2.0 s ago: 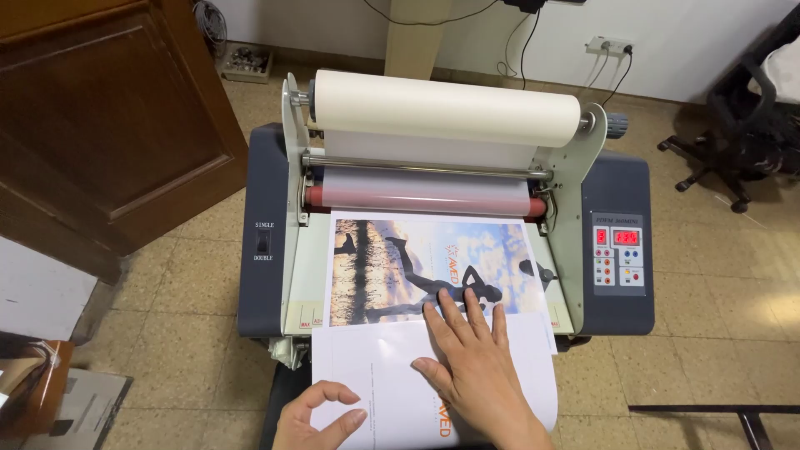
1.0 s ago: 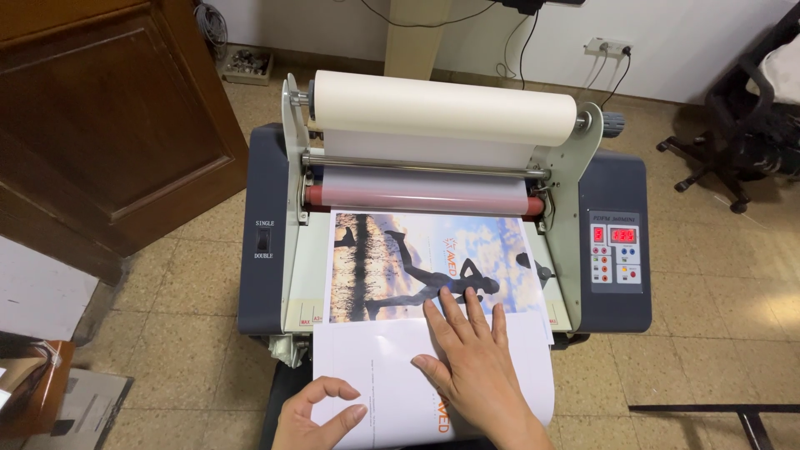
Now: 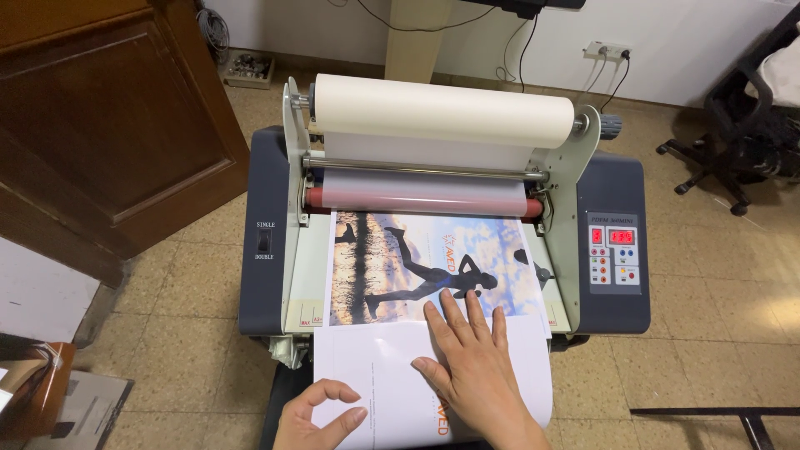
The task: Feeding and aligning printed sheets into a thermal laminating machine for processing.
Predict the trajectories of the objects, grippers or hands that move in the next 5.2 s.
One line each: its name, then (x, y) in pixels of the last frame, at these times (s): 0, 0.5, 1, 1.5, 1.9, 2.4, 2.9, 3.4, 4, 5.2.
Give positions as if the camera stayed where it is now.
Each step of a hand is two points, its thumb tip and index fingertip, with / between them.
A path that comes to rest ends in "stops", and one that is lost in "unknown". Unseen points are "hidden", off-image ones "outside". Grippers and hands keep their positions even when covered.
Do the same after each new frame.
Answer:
printed sheet with runner photo and white half: (419, 385) (418, 385) (418, 385) (419, 385) (418, 386) (418, 386) (419, 384) (415, 391) (418, 404) (421, 395)
left hand: (364, 408)/(353, 405) (364, 408)/(353, 405) (365, 408)/(353, 405) (365, 408)/(354, 406) (364, 409)/(354, 406) (364, 407)/(354, 405) (360, 404)/(352, 398) (348, 389)/(329, 354) (411, 379)/(402, 331) (413, 367)/(401, 316)
right hand: (415, 362)/(428, 304) (415, 359)/(428, 304) (415, 360)/(429, 304) (415, 361)/(429, 305) (415, 361)/(430, 305) (415, 362)/(430, 305) (416, 359)/(432, 304) (416, 355)/(434, 300) (415, 358)/(434, 303) (444, 363)/(465, 311)

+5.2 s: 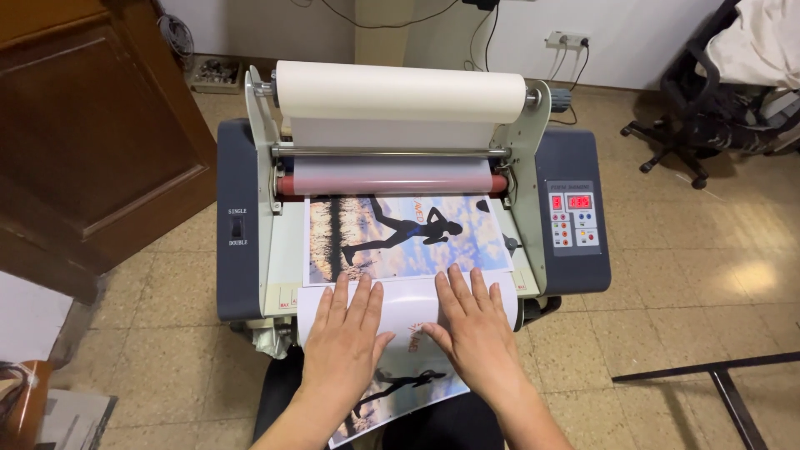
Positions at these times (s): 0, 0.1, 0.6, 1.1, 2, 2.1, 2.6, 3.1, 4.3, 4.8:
printed sheet with runner photo and white half: (402, 357) (403, 355) (401, 348) (401, 347) (402, 341) (402, 340) (401, 340) (402, 338) (398, 335) (396, 341)
left hand: (394, 333)/(378, 285) (394, 333)/(378, 284) (393, 328)/(378, 279) (395, 325)/(378, 277) (394, 319)/(377, 271) (395, 319)/(377, 271) (394, 315)/(375, 268) (393, 312)/(375, 264) (379, 320)/(365, 275) (380, 318)/(365, 274)
right hand: (423, 326)/(440, 276) (421, 326)/(440, 275) (419, 325)/(440, 272) (417, 322)/(439, 269) (416, 315)/(438, 263) (415, 315)/(438, 261) (414, 310)/(436, 259) (414, 307)/(436, 257) (414, 325)/(428, 276) (413, 324)/(427, 275)

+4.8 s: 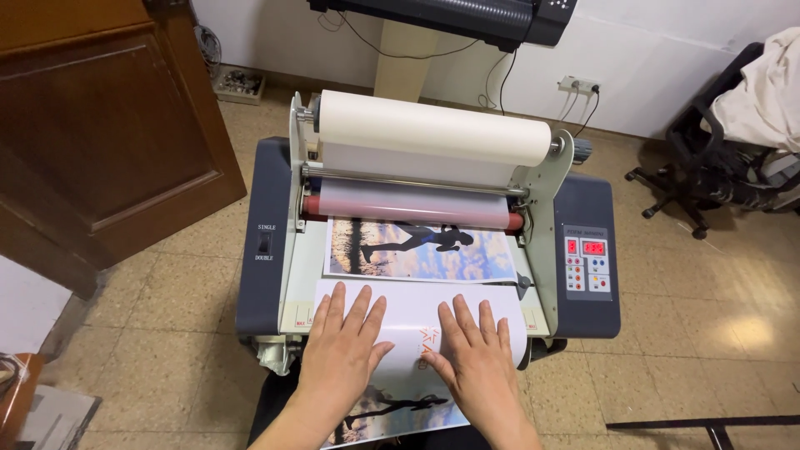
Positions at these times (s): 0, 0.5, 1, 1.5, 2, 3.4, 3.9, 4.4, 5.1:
printed sheet with runner photo and white half: (408, 370) (407, 370) (409, 371) (424, 372) (407, 368) (403, 366) (404, 364) (405, 356) (406, 321)
left hand: (392, 345)/(382, 300) (392, 346)/(381, 299) (398, 326)/(385, 299) (489, 265)/(518, 240) (390, 317)/(376, 274) (387, 297)/(376, 263) (383, 295)/(377, 261) (375, 308)/(368, 272) (385, 308)/(373, 264)
right hand: (425, 355)/(442, 306) (426, 354)/(442, 305) (424, 353)/(442, 303) (425, 351)/(448, 303) (425, 348)/(444, 298) (424, 332)/(442, 286) stops

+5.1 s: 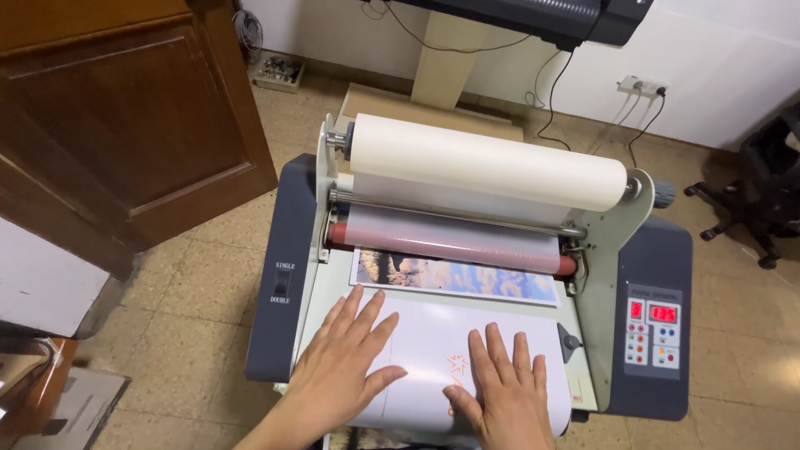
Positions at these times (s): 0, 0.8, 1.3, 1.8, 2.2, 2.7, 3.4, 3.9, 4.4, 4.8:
printed sheet with runner photo and white half: (428, 381) (438, 356) (440, 355) (440, 358) (437, 359) (439, 356) (433, 353) (431, 353) (425, 348) (426, 347)
left hand: (405, 370)/(396, 315) (413, 349)/(411, 318) (427, 370)/(409, 293) (424, 347)/(407, 288) (422, 346)/(406, 287) (417, 351)/(408, 295) (401, 369)/(397, 314) (401, 363)/(396, 311) (402, 357)/(395, 308) (401, 355)/(396, 305)
right hand: (451, 389)/(474, 334) (448, 384)/(474, 326) (449, 371)/(473, 318) (449, 361)/(473, 311) (449, 378)/(473, 324) (443, 377)/(466, 321) (443, 362)/(463, 312) (442, 360)/(461, 309) (444, 355)/(463, 308) (444, 353)/(464, 306)

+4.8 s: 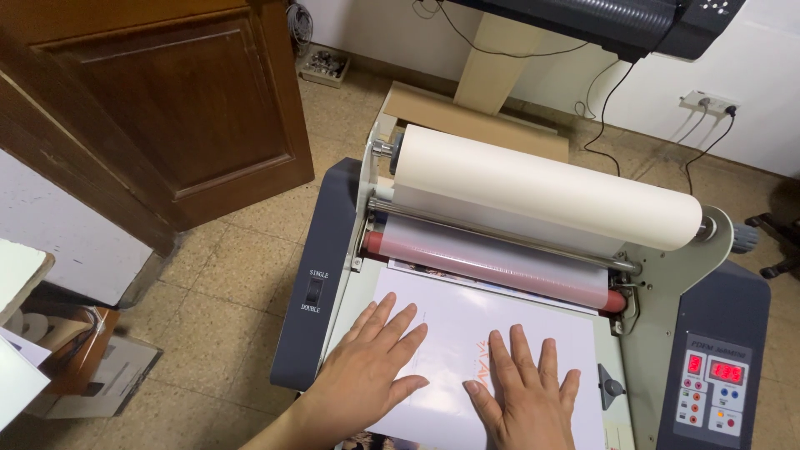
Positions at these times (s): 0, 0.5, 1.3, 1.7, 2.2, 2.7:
left hand: (426, 381)/(425, 327) (426, 376)/(425, 322) (427, 371)/(425, 320) (429, 364)/(427, 313) (431, 358)/(428, 310) (429, 356)/(424, 307)
right hand: (470, 382)/(496, 334) (470, 378)/(496, 330) (471, 374)/(496, 327) (472, 368)/(496, 319) (473, 364)/(496, 316) (471, 361)/(496, 315)

